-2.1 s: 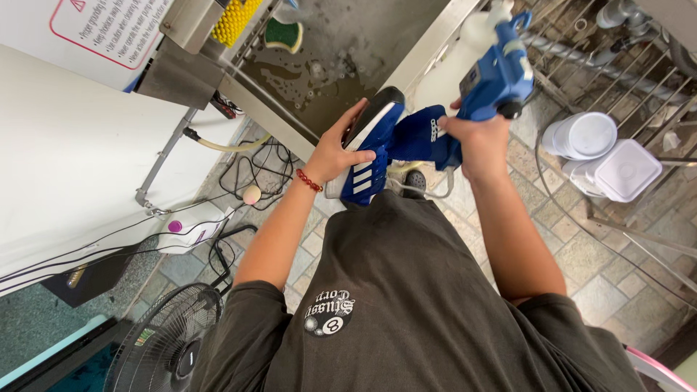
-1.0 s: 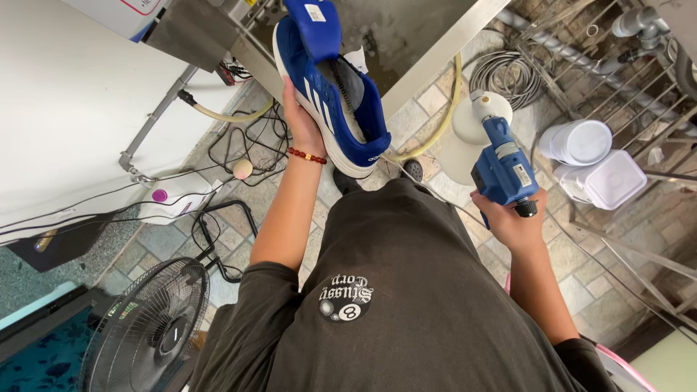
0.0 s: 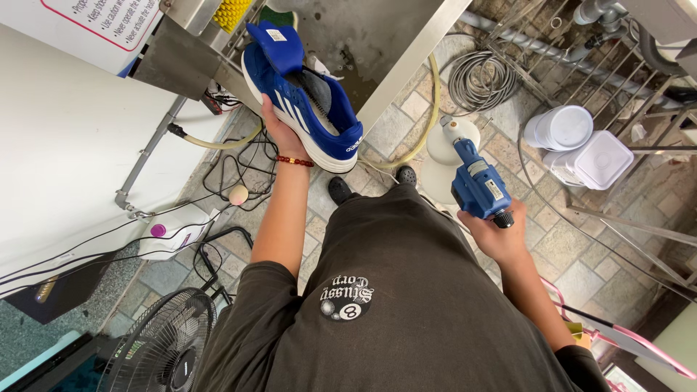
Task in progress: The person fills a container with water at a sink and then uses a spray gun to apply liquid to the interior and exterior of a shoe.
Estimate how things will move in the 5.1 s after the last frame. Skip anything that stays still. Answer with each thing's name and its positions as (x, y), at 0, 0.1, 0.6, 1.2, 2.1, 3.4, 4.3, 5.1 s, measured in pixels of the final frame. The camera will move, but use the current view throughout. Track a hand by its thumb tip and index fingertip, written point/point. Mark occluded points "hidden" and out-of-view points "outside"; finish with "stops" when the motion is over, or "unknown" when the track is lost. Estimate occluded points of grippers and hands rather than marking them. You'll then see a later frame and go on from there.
blue Adidas sneaker: (302, 100) (300, 100) (299, 95) (295, 105) (298, 107) (289, 120) (273, 84) (276, 85)
blue spray gun with white tank: (476, 181) (476, 180) (482, 179) (507, 188) (486, 175) (468, 168) (466, 216) (455, 214)
left hand: (263, 95)/(285, 81) (262, 97)/(283, 83) (257, 91)/(280, 77) (253, 100)/(276, 87) (257, 103)/(279, 90) (248, 119)/(265, 104) (234, 85)/(256, 69) (234, 85)/(254, 63)
right hand: (462, 212)/(468, 199) (462, 213)/(467, 201) (468, 212)/(475, 203) (475, 207)/(484, 192) (473, 203)/(482, 192) (461, 199)/(468, 188) (489, 246)/(486, 200) (482, 248)/(477, 194)

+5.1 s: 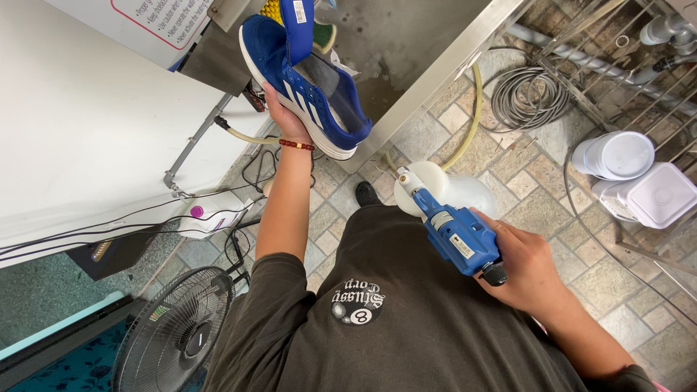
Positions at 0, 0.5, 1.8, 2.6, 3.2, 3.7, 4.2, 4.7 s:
blue Adidas sneaker: (302, 87) (301, 89) (311, 103) stops
blue spray gun with white tank: (450, 225) (447, 225) (422, 220) (430, 226) (420, 221) (412, 218) (417, 221) (431, 232)
left hand: (263, 84)/(284, 66) (262, 88)/(287, 75) (273, 93)/(301, 82) (271, 90)/(301, 82) (274, 90)/(302, 78) (275, 91)/(303, 77) (270, 91)/(298, 71) (268, 92)/(297, 70)
right hand: (474, 263)/(473, 207) (472, 268)/(471, 209) (457, 261)/(453, 203) (462, 265)/(458, 208) (453, 267)/(454, 203) (448, 266)/(448, 200) (449, 266)/(449, 205) (461, 271)/(457, 213)

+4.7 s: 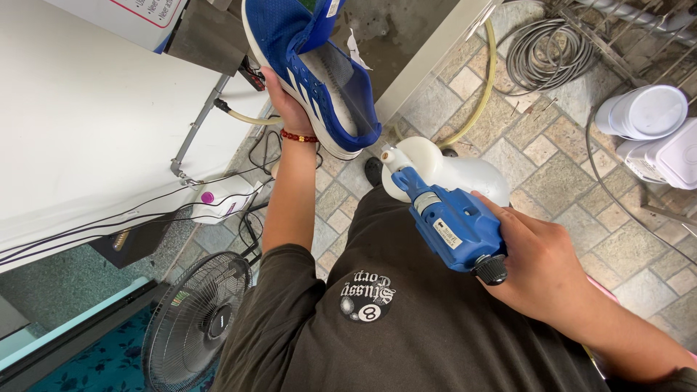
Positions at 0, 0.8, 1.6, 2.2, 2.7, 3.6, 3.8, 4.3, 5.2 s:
blue spray gun with white tank: (445, 213) (456, 213) (449, 205) (446, 201) (455, 204) (453, 194) (453, 198) (460, 204) (445, 203)
left hand: (262, 70)/(292, 44) (252, 66)/(277, 35) (252, 67)/(282, 37) (253, 69)/(279, 40) (247, 68)/(276, 36) (246, 68)/(279, 33) (248, 67)/(278, 35) (248, 67)/(271, 39) (262, 65)/(297, 53)
right hand: (480, 254)/(474, 192) (484, 268)/(483, 199) (476, 257)/(479, 194) (473, 252)/(477, 189) (485, 259)/(486, 208) (482, 250)/(485, 204) (481, 253)/(484, 203) (486, 258)/(492, 216) (470, 251)/(477, 191)

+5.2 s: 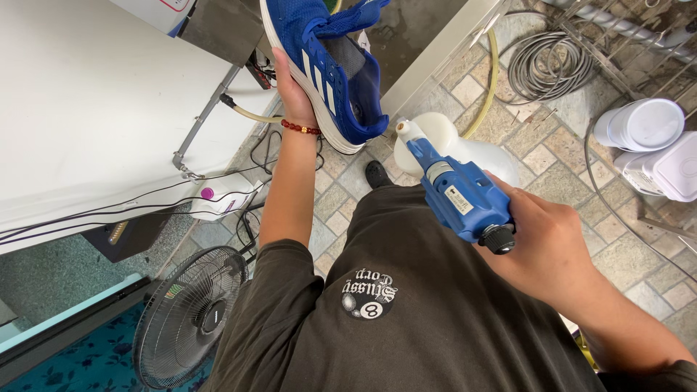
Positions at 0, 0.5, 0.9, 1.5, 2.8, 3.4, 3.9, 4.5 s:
blue Adidas sneaker: (323, 64) (309, 54) (323, 76) (328, 73) (323, 71) (324, 69) (324, 68) (315, 39)
blue spray gun with white tank: (452, 185) (490, 176) (507, 157) (488, 180) (473, 135) (462, 123) (464, 114) (501, 110)
left hand: (274, 50)/(309, 41) (255, 41)/(290, 29) (281, 58)/(305, 46) (293, 47)/(313, 36) (285, 40)/(306, 33) (290, 35)/(314, 29) (289, 34)/(314, 29) outside
right hand: (475, 233)/(484, 174) (501, 228)/(515, 182) (515, 204)/(532, 164) (517, 223)/(518, 170) (515, 191)/(519, 141) (507, 178)/(531, 155) (505, 169)/(526, 145) (523, 171)/(537, 140)

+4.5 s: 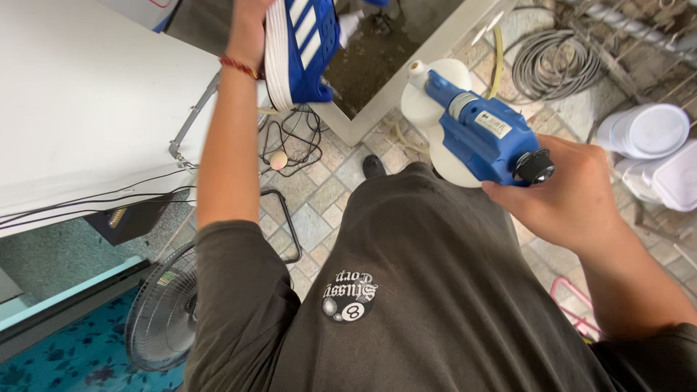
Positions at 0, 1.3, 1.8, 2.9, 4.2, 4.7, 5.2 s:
blue Adidas sneaker: (302, 35) (334, 69) (324, 62) (330, 67) (331, 70) stops
blue spray gun with white tank: (476, 124) (497, 161) (413, 188) (411, 183) (410, 171) stops
left hand: outside (299, 69)/(328, 59) (288, 76)/(304, 52) (295, 82)/(315, 56) (299, 81)/(321, 62) (302, 81)/(328, 67) (301, 82)/(327, 69)
right hand: (494, 187)/(510, 157) (488, 210)/(502, 200) (425, 235)/(442, 175) (424, 231)/(438, 174) (426, 220)/(438, 165) stops

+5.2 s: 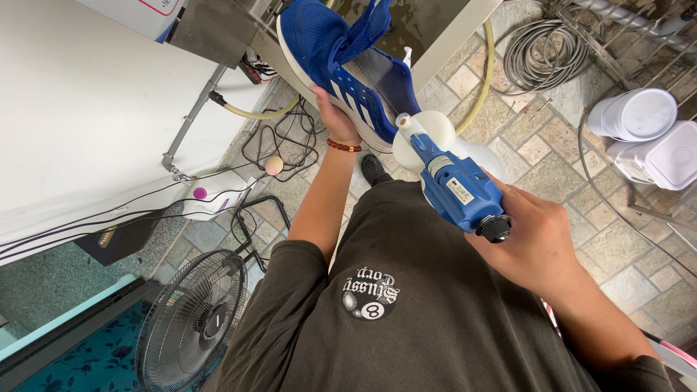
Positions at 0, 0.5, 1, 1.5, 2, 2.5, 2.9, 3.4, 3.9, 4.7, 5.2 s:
blue Adidas sneaker: (345, 78) (344, 77) (344, 77) (341, 77) (339, 74) (340, 76) (344, 78) (342, 78) (347, 75) (342, 96) (337, 87)
blue spray gun with white tank: (450, 179) (450, 176) (449, 177) (481, 173) (473, 205) (449, 203) (438, 197) (452, 179) (465, 163) (533, 142) (526, 143)
left hand: (315, 90)/(340, 75) (313, 91)/(339, 76) (312, 89)/(339, 74) (302, 79)/(324, 58) (301, 79)/(323, 55) (301, 88)/(322, 60) (307, 90)/(337, 73) (310, 89)/(337, 71) (314, 85)/(345, 73) (313, 80)/(354, 72) (308, 89)/(327, 73)
right hand: (472, 227)/(481, 170) (473, 230)/(481, 173) (473, 231)/(481, 174) (486, 225)/(504, 182) (490, 253)/(508, 192) (478, 251)/(487, 186) (462, 244)/(476, 178) (473, 231)/(490, 166) (486, 220)/(502, 169) (523, 195)/(535, 183) (522, 191)/(535, 178)

